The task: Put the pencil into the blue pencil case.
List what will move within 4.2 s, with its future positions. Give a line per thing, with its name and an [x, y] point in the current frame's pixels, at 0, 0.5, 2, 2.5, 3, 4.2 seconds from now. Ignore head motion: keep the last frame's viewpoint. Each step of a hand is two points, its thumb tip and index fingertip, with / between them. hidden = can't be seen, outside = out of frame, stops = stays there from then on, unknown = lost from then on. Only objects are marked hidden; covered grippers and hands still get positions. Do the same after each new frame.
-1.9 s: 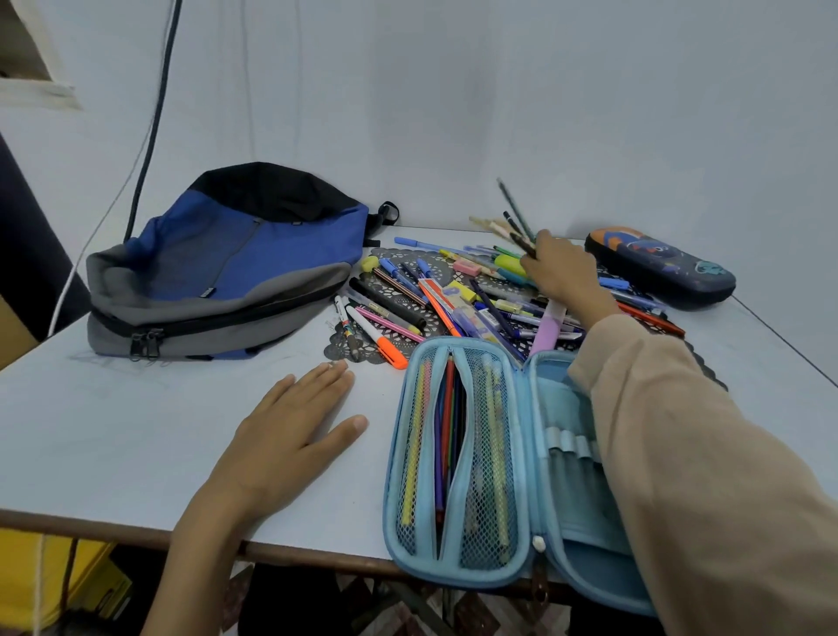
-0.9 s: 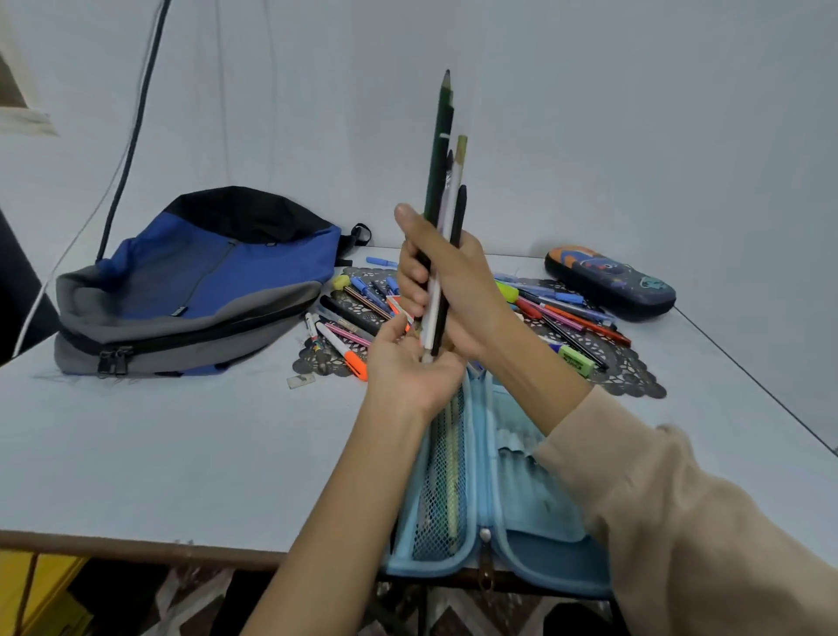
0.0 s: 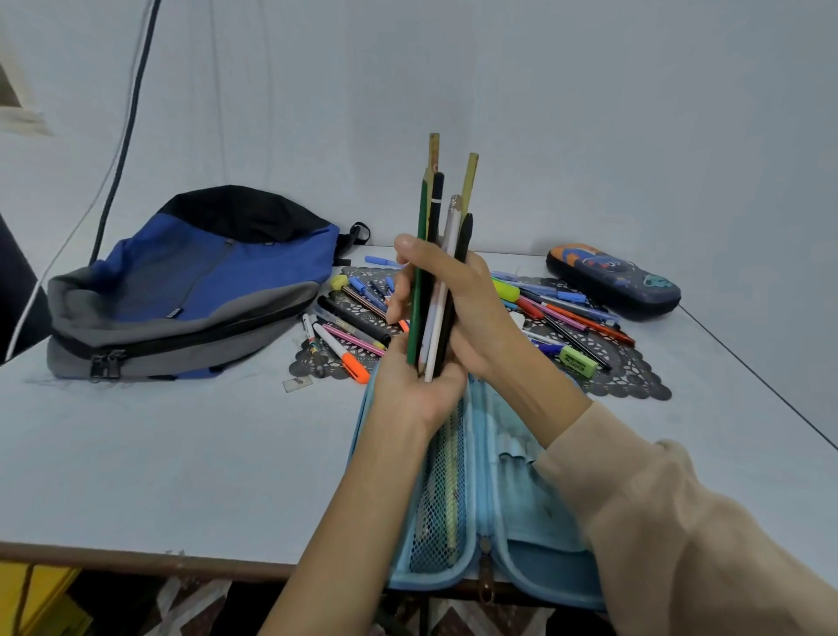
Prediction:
bunch of pencils and pens: [439, 269] [445, 263] [433, 267] [431, 271] [470, 263] [416, 371]
right hand: [393, 247]/[400, 269] [400, 241]/[405, 250] [369, 271]/[417, 287] [375, 286]/[390, 285] [422, 225]/[453, 259] [387, 337]/[391, 330]

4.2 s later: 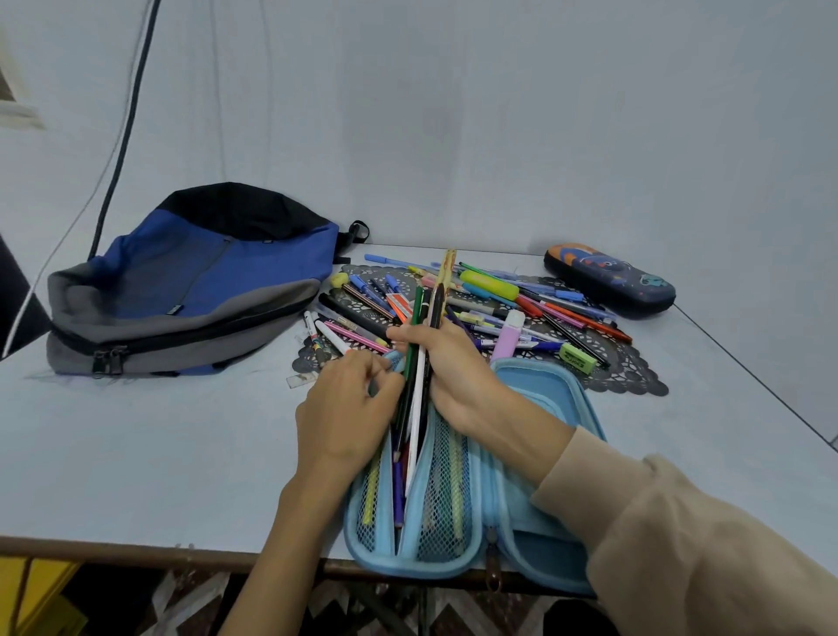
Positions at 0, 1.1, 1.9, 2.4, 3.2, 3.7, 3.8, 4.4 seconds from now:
bunch of pencils and pens: [420, 367] [416, 388] [412, 397] [408, 402] [402, 421] [401, 426] [402, 429] [401, 437]
left hand: [391, 371]/[383, 390] [385, 370]/[384, 390] [419, 372]/[400, 330] [416, 371]/[397, 330] [418, 373]/[401, 331] [418, 374]/[403, 328] [417, 378]/[409, 330] [422, 389]/[417, 326]
right hand: [391, 333]/[395, 326] [425, 333]/[420, 323] [428, 313]/[450, 279] [416, 323]/[429, 283] [418, 351]/[402, 341] [438, 411]/[420, 405] [437, 420]/[418, 413] [434, 452]/[425, 451]

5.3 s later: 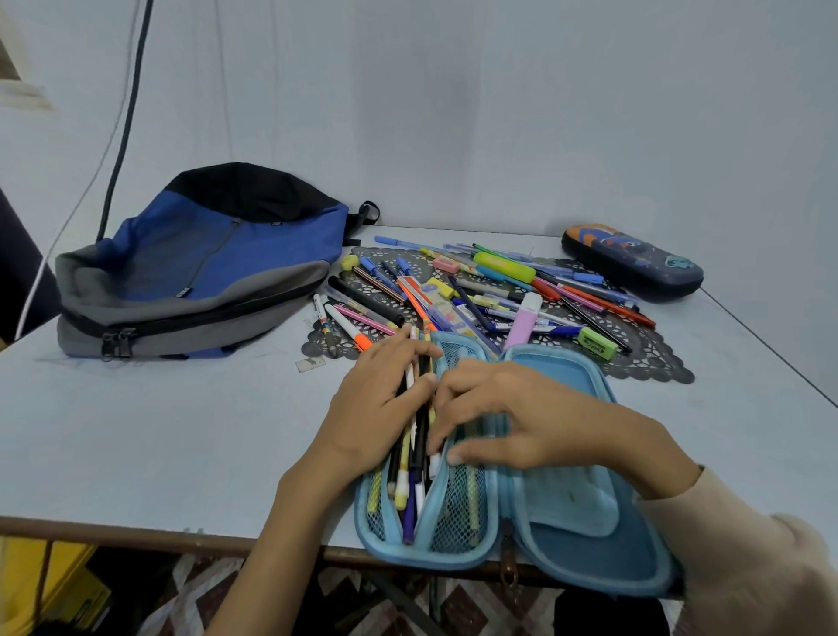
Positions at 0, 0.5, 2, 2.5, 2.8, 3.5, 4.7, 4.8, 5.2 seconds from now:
left hand: [434, 374]/[447, 356] [436, 375]/[439, 333] [429, 344]/[435, 357] [441, 353]/[442, 337] [442, 351]/[442, 329] [442, 359]/[440, 365] [423, 356]/[421, 308] [430, 364]/[423, 311] [420, 349]/[407, 336]
right hand: [441, 455]/[425, 446] [443, 451]/[432, 455] [462, 351]/[444, 348] [451, 353]/[445, 353] [451, 355]/[447, 355] [459, 338]/[446, 345] [440, 352]/[426, 320] [429, 368]/[417, 320] [417, 375]/[402, 342]

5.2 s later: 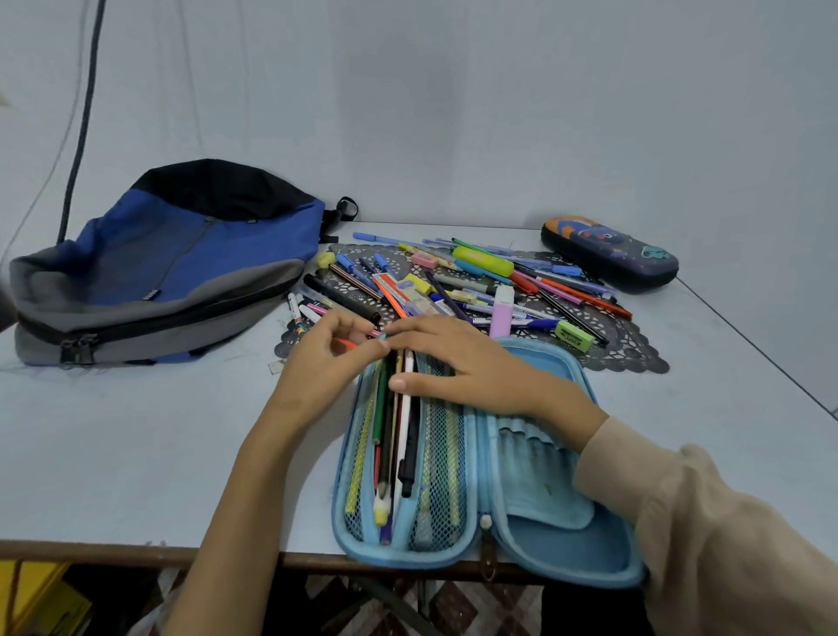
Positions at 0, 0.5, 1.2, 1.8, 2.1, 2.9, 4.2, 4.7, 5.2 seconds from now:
bunch of pencils and pens: [394, 428] [400, 434] [402, 439] [401, 444] stops
left hand: [393, 347]/[380, 334] [386, 363]/[379, 370] [379, 338]/[373, 357] [378, 333]/[374, 351] [391, 360]/[392, 355] [378, 367]/[376, 356] [378, 395]/[368, 414] stops
right hand: [389, 374]/[376, 341] [395, 380]/[386, 354] [395, 380]/[396, 364] [392, 380]/[392, 370] [397, 378]/[390, 358] [377, 457]/[379, 444] [409, 390]/[390, 393] [401, 415]/[386, 418] [401, 395]/[408, 401]

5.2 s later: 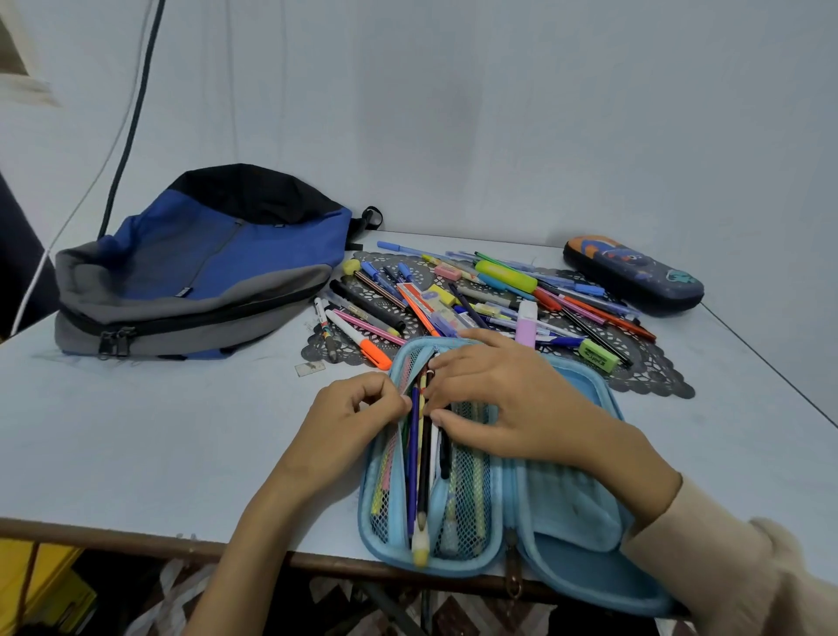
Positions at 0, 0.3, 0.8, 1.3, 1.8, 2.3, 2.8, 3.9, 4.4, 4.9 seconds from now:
bunch of pencils and pens: [427, 456] [427, 454] [425, 439] stops
left hand: [410, 399]/[398, 421] [413, 404]/[399, 423] [414, 402]/[396, 425] [402, 466]/[387, 477] [410, 458]/[393, 485] [422, 448]/[401, 479] [436, 434]/[452, 398] [442, 437]/[446, 374] [440, 439]/[445, 385] [442, 445]/[450, 393]
right hand: [432, 404]/[436, 411] [420, 459]/[414, 403] [408, 522]/[415, 500] [410, 519]/[419, 508] [404, 523]/[416, 509] [407, 519]/[416, 506] [442, 469]/[432, 479] [448, 457]/[450, 463] [473, 367]/[456, 370] [478, 353]/[448, 361]

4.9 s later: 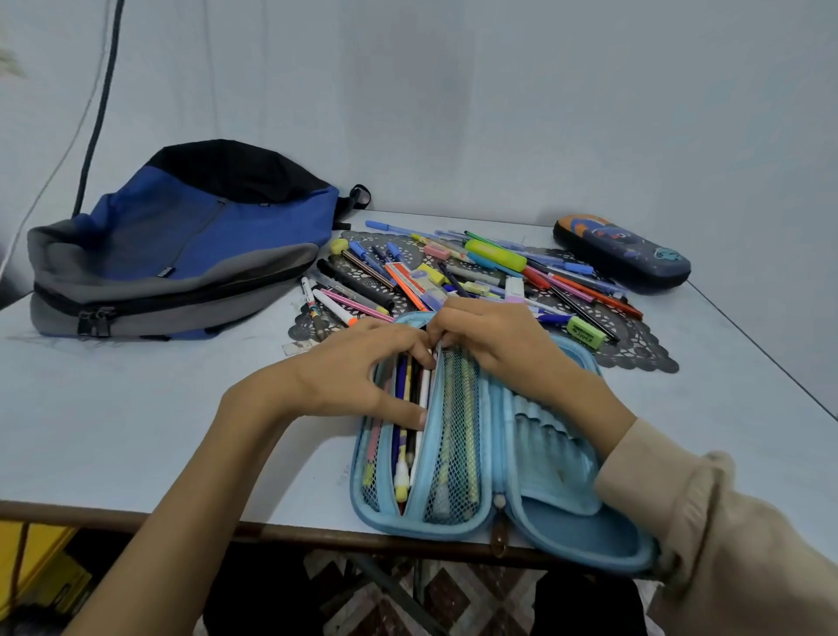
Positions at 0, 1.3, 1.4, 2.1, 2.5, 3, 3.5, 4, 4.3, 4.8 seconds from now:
bunch of pencils and pens: [412, 414] [415, 418] [416, 418] [410, 460] stops
pink highlighter with white cap: [515, 294] [515, 294] [515, 294] [518, 300] [420, 357] [410, 391] stops
left hand: [430, 420]/[438, 369] [417, 349]/[410, 368] [418, 347]/[410, 366] [411, 351]/[404, 373] [406, 352]/[404, 377] [405, 347]/[399, 373] [412, 352]/[408, 372] [428, 357]/[402, 375] [427, 356]/[401, 375] [425, 362]/[410, 379]
right hand: [467, 329]/[437, 338] [430, 370]/[411, 370] [429, 370]/[415, 373] [497, 290]/[505, 275] [404, 327]/[416, 304] [399, 388]/[415, 337] [393, 392]/[415, 342] [456, 352]/[426, 339] [446, 351]/[431, 353] [430, 356]/[429, 355]

